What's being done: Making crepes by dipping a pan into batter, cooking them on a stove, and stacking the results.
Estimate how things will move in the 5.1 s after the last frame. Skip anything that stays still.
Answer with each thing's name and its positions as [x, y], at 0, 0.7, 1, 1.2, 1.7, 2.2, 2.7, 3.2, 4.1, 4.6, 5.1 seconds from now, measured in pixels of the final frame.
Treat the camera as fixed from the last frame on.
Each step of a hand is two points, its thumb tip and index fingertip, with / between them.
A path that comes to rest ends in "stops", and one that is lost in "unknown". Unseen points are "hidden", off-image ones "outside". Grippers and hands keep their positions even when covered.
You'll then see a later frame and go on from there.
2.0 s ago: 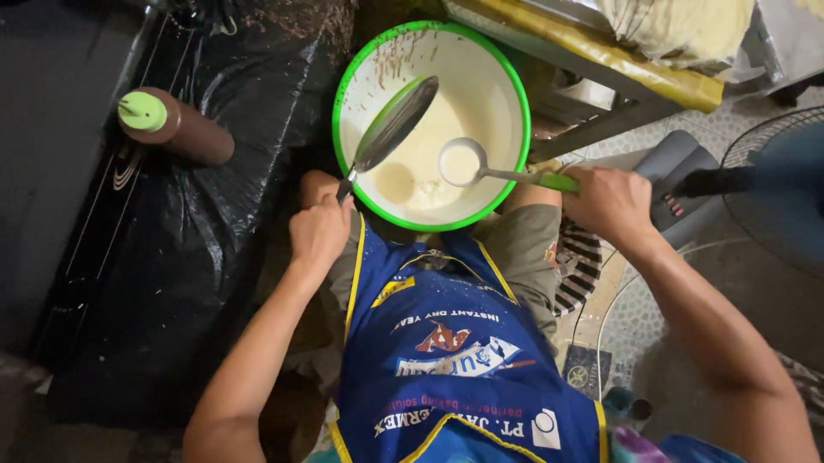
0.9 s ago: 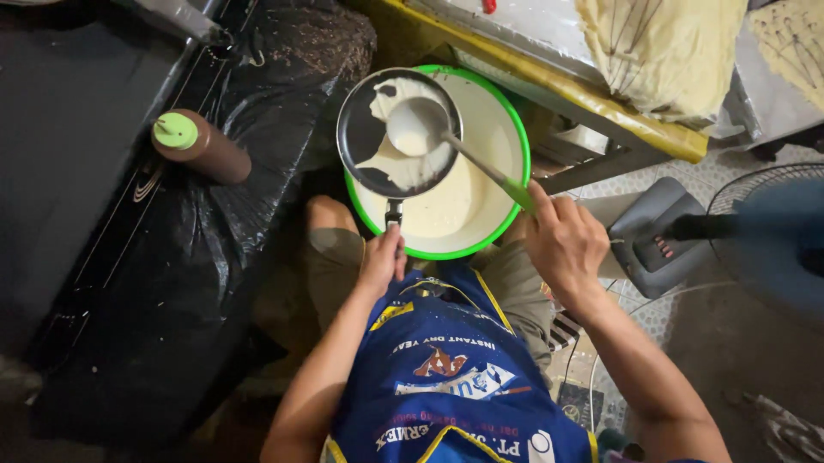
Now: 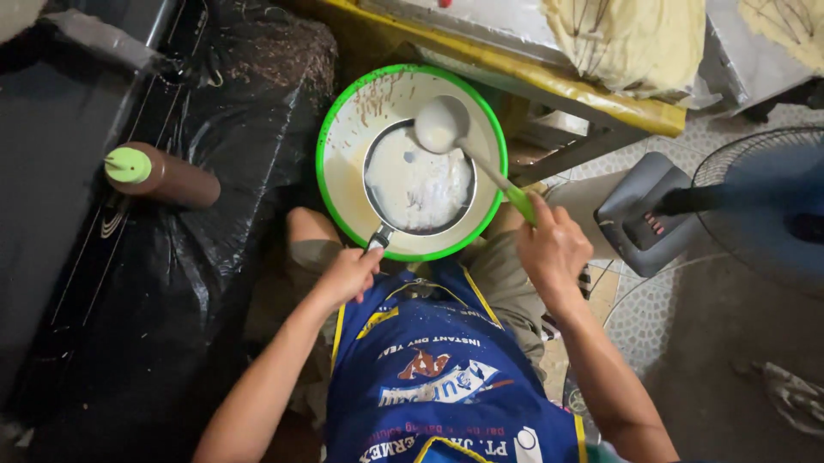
green-bottomed frying pan with black handle: [420, 177] [426, 164] [416, 161] [411, 159] [404, 160] [387, 162] [336, 187] outside hidden hidden hidden
dark frying pan with wrapped handle: hidden hidden hidden hidden hidden outside outside outside [455, 40] outside outside
ladle with green handle: [479, 158] [452, 162] [476, 155] [480, 145] [464, 214] [446, 232] hidden hidden [470, 236] stops
left hand: [380, 250]/[378, 272] [393, 250]/[394, 271] [387, 247]/[388, 268] [378, 244]/[379, 265] [341, 239]/[319, 252] [347, 246]/[339, 255] [326, 262]/[329, 265] [8, 409]/[66, 414] unknown
right hand: [526, 221]/[530, 194] [523, 221]/[517, 194] [538, 219]/[535, 192] [533, 209]/[539, 183] [496, 244]/[497, 239] [485, 253]/[485, 235] outside/[31, 400] outside [499, 164]/[491, 167] [611, 110]/[631, 67] [650, 88]/[664, 43]

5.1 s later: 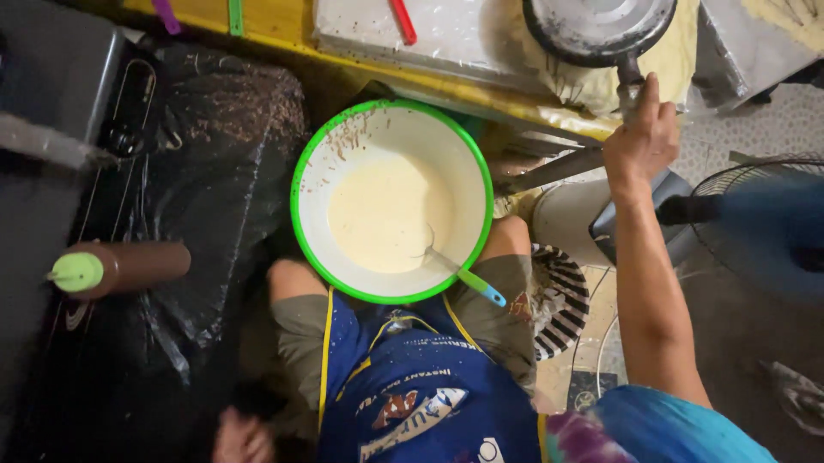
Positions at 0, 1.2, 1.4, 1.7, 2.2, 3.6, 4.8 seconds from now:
dark frying pan with wrapped handle: [600, 15] [119, 373] [206, 313] [391, 262] [425, 260] [328, 252] [331, 207]
ladle with green handle: [451, 266] [451, 266] [451, 266] [451, 266] [451, 266] [457, 260] [416, 219]
chocolate sauce squeeze bottle with green cap: [124, 268] [117, 222] [289, 186] [440, 299] [492, 301] [160, 251] [160, 251]
right hand: [641, 122]/[653, 78] [152, 255]/[140, 211] [287, 190]/[283, 160] [433, 319]/[428, 270] [479, 320]/[489, 274] [492, 269]/[493, 270] [494, 277]/[484, 249]

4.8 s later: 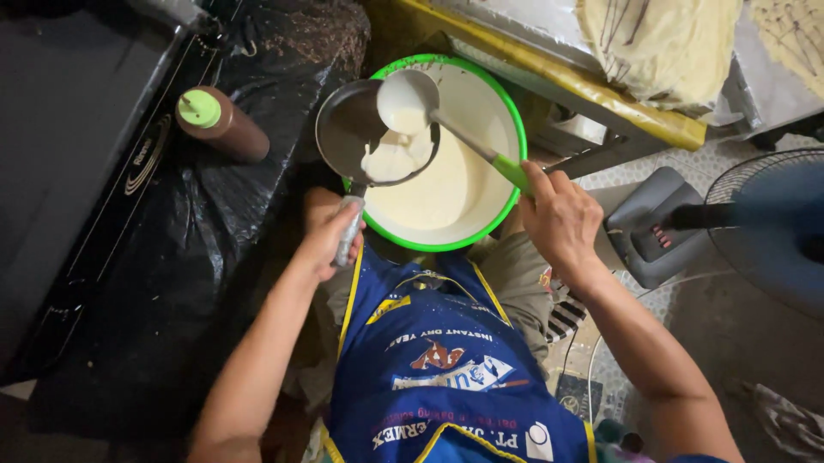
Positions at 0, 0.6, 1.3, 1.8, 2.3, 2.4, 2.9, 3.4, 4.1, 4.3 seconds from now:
dark frying pan with wrapped handle: [376, 132] [423, 121] [437, 146] [449, 160] [419, 158] [408, 146] [395, 107] outside outside outside
dark frying pan with wrapped handle: hidden hidden hidden hidden hidden hidden outside outside outside [650, 3]
ladle with green handle: [463, 138] [457, 162] [516, 147] [483, 214] [468, 223] [467, 222] [484, 230] stops
left hand: [358, 203]/[365, 227] [413, 200]/[419, 220] [406, 232]/[404, 245] [369, 227]/[353, 215] [379, 234]/[359, 237] [384, 233]/[368, 240] [393, 204]/[392, 219] outside [237, 24]/[287, 35] [395, 153]/[422, 167]
right hand: [528, 198]/[526, 165] [521, 227]/[522, 195] [563, 218]/[572, 192] [515, 249]/[519, 237] [497, 254]/[494, 237] [495, 254]/[497, 230] outside/[150, 8] outside [634, 126]/[652, 119] [652, 126]/[685, 86]

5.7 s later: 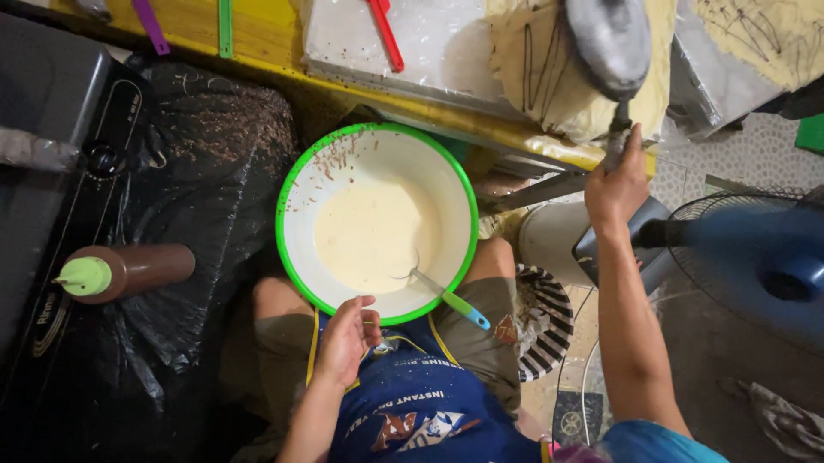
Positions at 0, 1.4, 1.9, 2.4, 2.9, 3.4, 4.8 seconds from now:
dark frying pan with wrapped handle: [608, 36] [335, 289] [381, 275] outside [222, 284] [333, 254] [310, 197]
ladle with green handle: [435, 288] [435, 288] [435, 288] [421, 287] [409, 286] [443, 267] [398, 247]
chocolate sauce squeeze bottle with green cap: [126, 270] [395, 304] [458, 309] [190, 249] [102, 286] stops
left hand: [361, 300]/[373, 298] [332, 394]/[337, 407] [368, 375]/[364, 394] [187, 453]/[183, 460] [260, 423]/[243, 434] [305, 357]/[286, 380] [342, 300]/[353, 314]
right hand: [610, 166]/[640, 124] [386, 334]/[383, 282] [461, 329]/[472, 306] [185, 279]/[194, 210] [407, 296]/[411, 288] [496, 290]/[493, 280] [480, 311]/[464, 283]

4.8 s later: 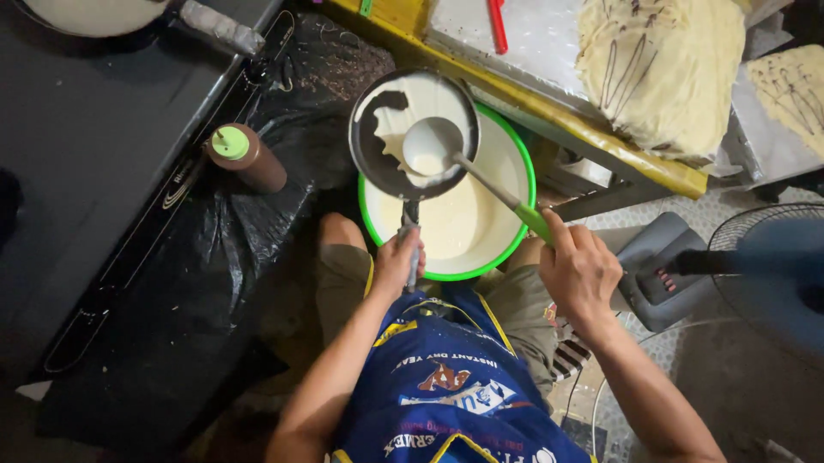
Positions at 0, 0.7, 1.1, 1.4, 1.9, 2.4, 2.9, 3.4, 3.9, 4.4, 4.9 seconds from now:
green-bottomed frying pan with black handle: outside outside outside outside outside outside outside outside [411, 114] [664, 75] [681, 64]
dark frying pan with wrapped handle: [413, 134] [478, 184] [488, 181] [478, 174] [461, 189] [422, 184] [360, 214] outside outside hidden hidden
ladle with green handle: [487, 181] [507, 177] [502, 179] [479, 190] [488, 250] [479, 254] hidden hidden hidden [493, 257] [493, 257]
left hand: [417, 231]/[421, 248] [426, 256]/[418, 275] [437, 267]/[434, 286] [424, 253]/[419, 272] [382, 258]/[363, 252] [385, 262]/[371, 269] [341, 260]/[346, 270] [134, 298]/[161, 306] [46, 257]/[84, 263] unknown
right hand: [552, 244]/[545, 213] [553, 242]/[558, 215] [549, 249]/[555, 216] [532, 244]/[536, 222] [515, 278]/[521, 273] [506, 278]/[506, 258] [42, 325]/[75, 336] outside [482, 236]/[450, 224] [642, 178]/[678, 151] [655, 157]/[692, 134]

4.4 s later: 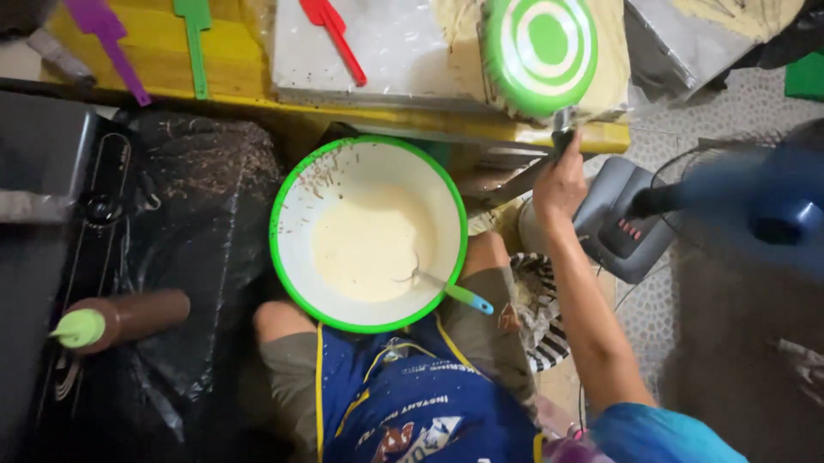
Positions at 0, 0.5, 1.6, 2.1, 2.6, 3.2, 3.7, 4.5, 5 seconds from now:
green-bottomed frying pan with black handle: [541, 49] [551, 35] [126, 406] [371, 284] [330, 285] [101, 398] [315, 276] [341, 241] [319, 243]
ladle with green handle: [440, 284] [440, 284] [440, 284] [440, 284] [440, 284] [436, 277] [433, 271] [384, 279] [370, 252]
chocolate sauce squeeze bottle with green cap: [122, 319] [122, 319] [147, 297] [427, 316] [413, 283] [245, 293] [128, 299] stops
right hand: [556, 164]/[579, 130] [559, 143]/[584, 112] [132, 333]/[136, 258] [430, 330]/[412, 293] [383, 301]/[402, 234] [222, 296]/[218, 261] [476, 278]/[470, 261] [475, 300]/[456, 273] [459, 282]/[442, 255]

